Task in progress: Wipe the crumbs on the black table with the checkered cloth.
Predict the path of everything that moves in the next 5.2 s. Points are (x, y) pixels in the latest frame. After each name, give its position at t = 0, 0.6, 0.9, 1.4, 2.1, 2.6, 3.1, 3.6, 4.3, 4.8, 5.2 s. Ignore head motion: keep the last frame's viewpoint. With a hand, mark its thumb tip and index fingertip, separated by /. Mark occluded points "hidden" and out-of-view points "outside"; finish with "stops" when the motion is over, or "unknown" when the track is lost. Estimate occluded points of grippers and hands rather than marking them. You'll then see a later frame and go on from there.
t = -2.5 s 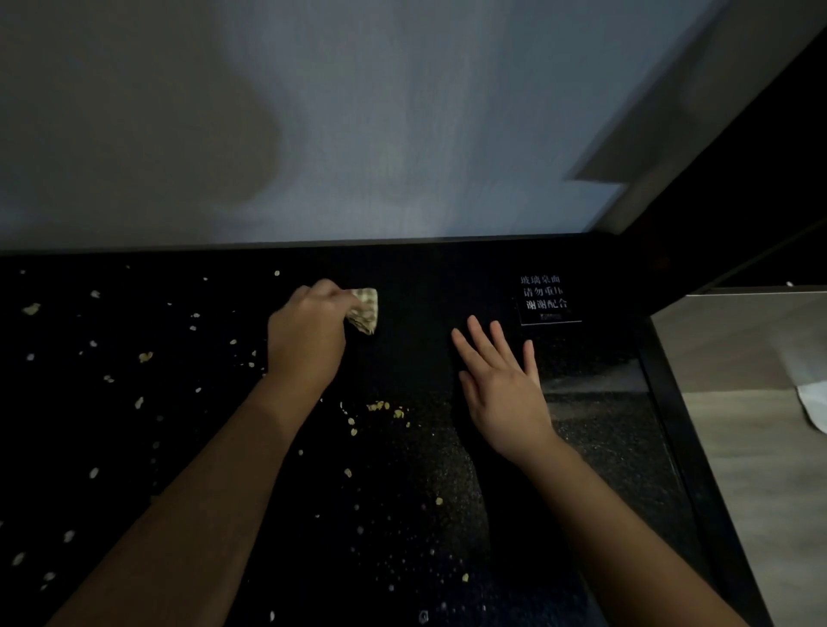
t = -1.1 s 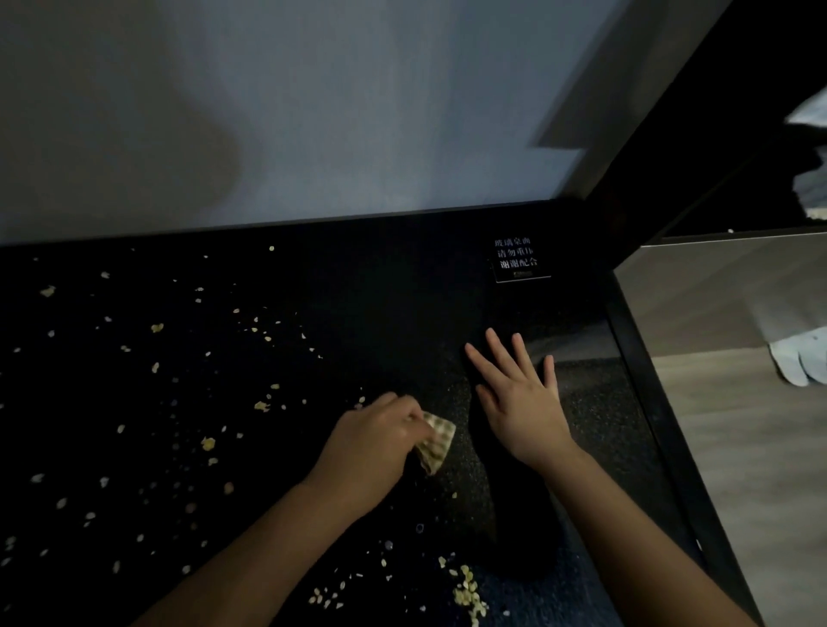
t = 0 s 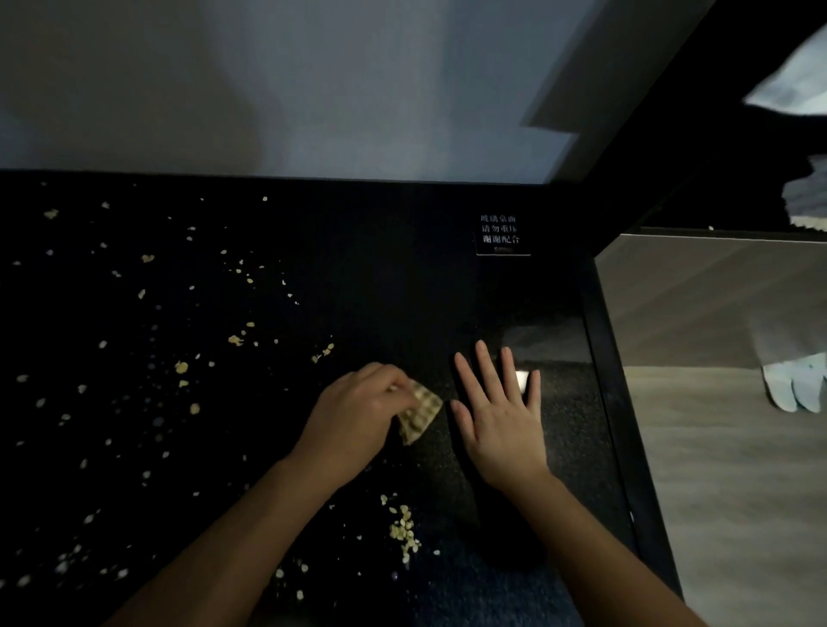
checkered cloth: (417, 411) (434, 502) (437, 552) (388, 496) (397, 556) (341, 582) outside (316, 556) (298, 494) (361, 407) (313, 429)
yellowish crumbs: (403, 530) (410, 547) (318, 408) (318, 408) (318, 408) (335, 489) (335, 491) (352, 468) (341, 469) stops
left hand: (394, 420)/(416, 411) (418, 493)/(435, 501) (443, 566)/(435, 578) (384, 505)/(396, 513) (396, 566)/(403, 574) (336, 608)/(346, 613) outside (314, 569)/(319, 583) (298, 499)/(308, 507) (352, 411)/(357, 422) (298, 423)/(310, 434)
right hand: (456, 400)/(462, 355) (469, 444)/(471, 395) (472, 456)/(474, 407) (458, 461)/(458, 412) (459, 491)/(456, 439) (459, 517)/(454, 463) (462, 554)/(462, 498) (432, 530)/(432, 477) (419, 482)/(425, 433) (405, 437)/(421, 392) (387, 407)/(405, 361)

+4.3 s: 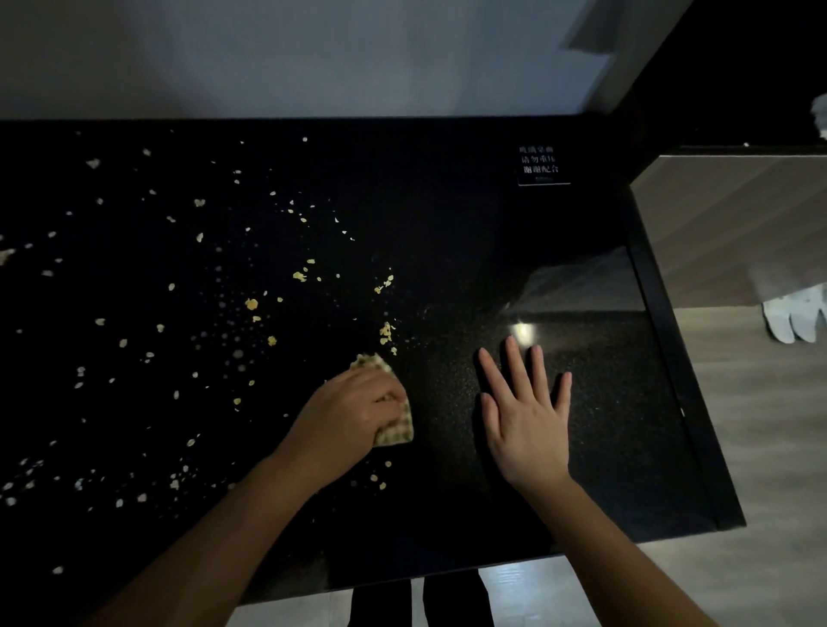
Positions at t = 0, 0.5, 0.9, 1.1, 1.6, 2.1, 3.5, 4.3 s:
checkered cloth: (386, 406) (430, 329) (393, 348) (413, 271) (393, 318) (341, 154) (364, 119) (328, 156)
left hand: (389, 409)/(395, 418) (422, 334)/(428, 343) (380, 343)/(390, 354) (398, 261)/(410, 277) (377, 320)/(391, 328) (310, 160)/(333, 153) (337, 116)/(358, 126) (297, 159)/(322, 154)
right hand: (489, 395)/(488, 353) (471, 356)/(481, 316) (453, 330)/(464, 288) (447, 309)/(456, 269) (446, 307)/(456, 269) (403, 206)/(405, 169) (399, 190)/(411, 155) (371, 185)/(380, 150)

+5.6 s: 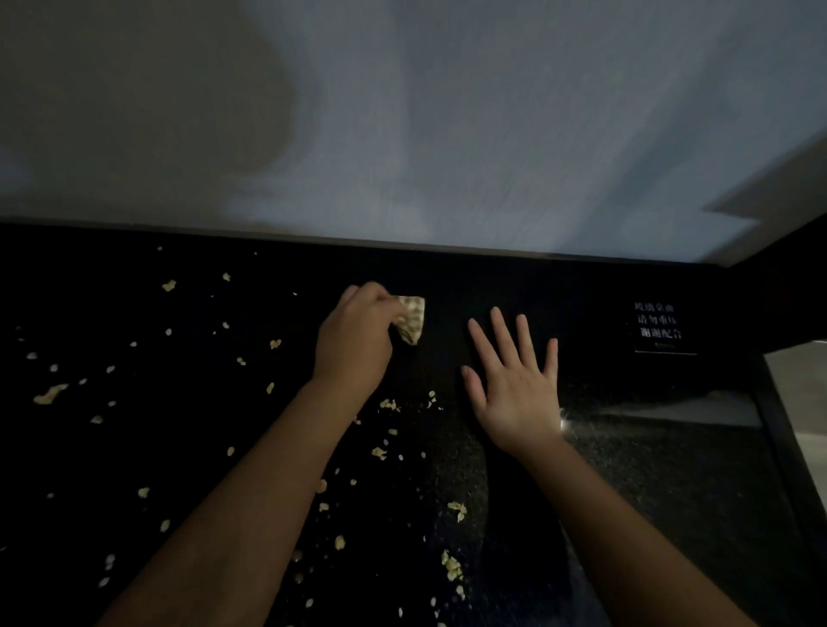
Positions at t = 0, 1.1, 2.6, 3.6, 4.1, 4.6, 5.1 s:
checkered cloth: (407, 318) (367, 355) (445, 514) (423, 455) (468, 557) (507, 592) outside
yellowish crumbs: (451, 565) (451, 565) (451, 565) (451, 565) (451, 565) (451, 565) (426, 600)
left hand: (376, 326)/(403, 312) (332, 367)/(363, 352) (403, 535)/(442, 517) (388, 469)/(413, 446) (433, 575)/(465, 567) (473, 581)/(505, 584) (407, 626)/outside
right hand: (466, 366)/(476, 320) (491, 392)/(501, 344) (506, 471)/(517, 415) (517, 493)/(529, 439) (529, 518)/(544, 462) (544, 589)/(563, 527) (541, 599)/(562, 532)

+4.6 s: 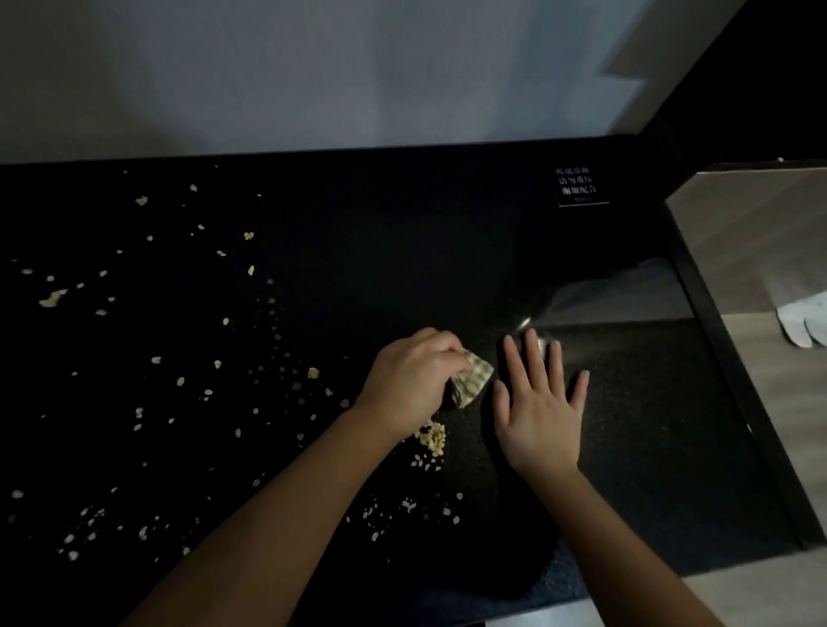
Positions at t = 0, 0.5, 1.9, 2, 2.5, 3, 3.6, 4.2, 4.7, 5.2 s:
checkered cloth: (468, 378) (406, 422) (370, 513) (368, 515) (352, 547) (394, 485) (325, 457) (332, 448) (376, 397) (368, 365)
yellowish crumbs: (432, 438) (419, 453) (364, 428) (362, 429) (362, 429) (356, 405) (321, 379) (320, 380) (322, 422) (324, 461)
left hand: (441, 376)/(465, 372) (393, 409)/(410, 414) (364, 531)/(388, 529) (356, 529)/(381, 529) (356, 563)/(367, 574) (399, 494)/(397, 509) (321, 458)/(332, 477) (333, 456)/(336, 428) (366, 419)/(384, 389) (359, 373)/(371, 349)
right hand: (499, 381)/(511, 340) (497, 386)/(510, 343) (481, 465)/(481, 412) (457, 472)/(457, 416) (449, 468)/(456, 415) (448, 467)/(462, 418) (446, 434)/(463, 385) (438, 426)/(455, 378) (440, 407)/(453, 360) (414, 387)/(427, 341)

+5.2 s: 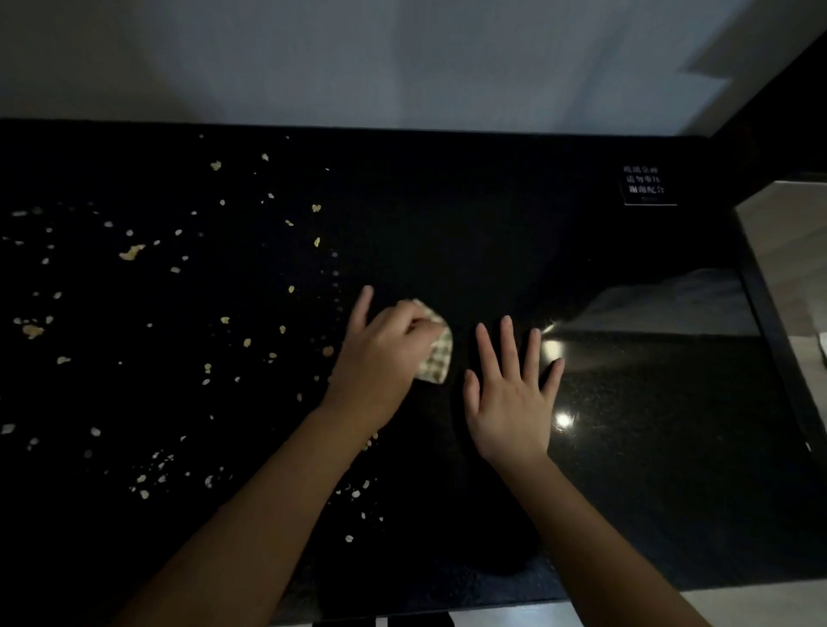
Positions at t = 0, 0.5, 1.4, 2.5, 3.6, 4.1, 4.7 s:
checkered cloth: (430, 344) (342, 349) (358, 312) (337, 147) (298, 135) (277, 189) (234, 155)
left hand: (420, 351)/(435, 329) (331, 364)/(346, 342) (351, 311)/(359, 295) (326, 135)/(328, 125) (282, 117)/(276, 113) (269, 170)/(268, 166) (224, 143)/(216, 145)
right hand: (470, 371)/(485, 327) (452, 355)/(470, 313) (443, 322)/(462, 284) (381, 192)/(395, 156) (354, 184)/(365, 147) (351, 181)/(364, 147) (297, 173)/(307, 138)

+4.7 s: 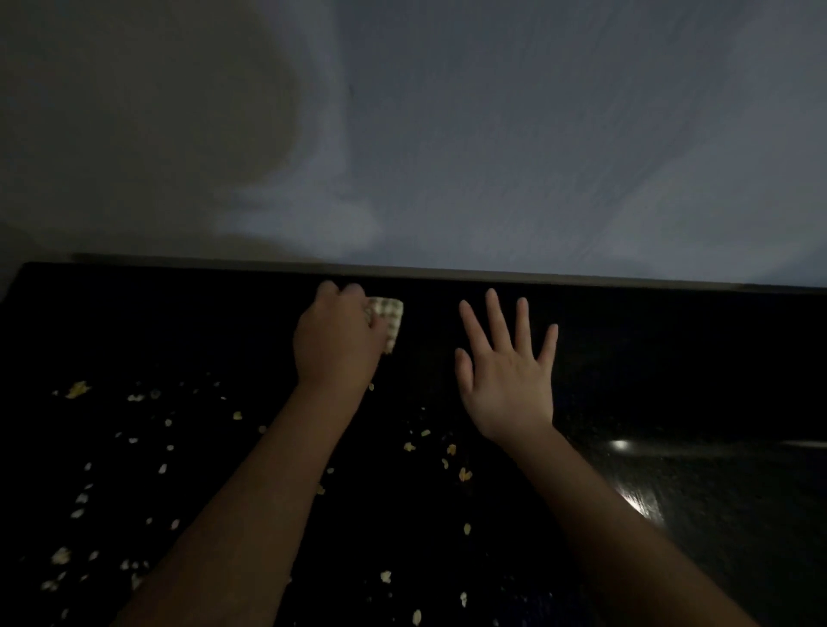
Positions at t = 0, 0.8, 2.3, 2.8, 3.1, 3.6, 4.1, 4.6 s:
checkered cloth: (384, 322) (460, 360) (326, 322) (455, 523) (475, 506) (543, 564) (565, 530) outside
left hand: (376, 310)/(363, 308) (453, 342)/(438, 334) (308, 312)/(298, 308) (447, 499)/(435, 492) (465, 485)/(452, 479) (542, 542)/(525, 526) (556, 514)/(542, 491) outside/(550, 623)
right hand: (461, 348)/(470, 300) (520, 399)/(532, 349) (532, 433)/(544, 379) (541, 462)/(550, 406) (587, 504)/(594, 442) (596, 516)/(599, 451) (613, 555)/(611, 484) (616, 558)/(617, 487)

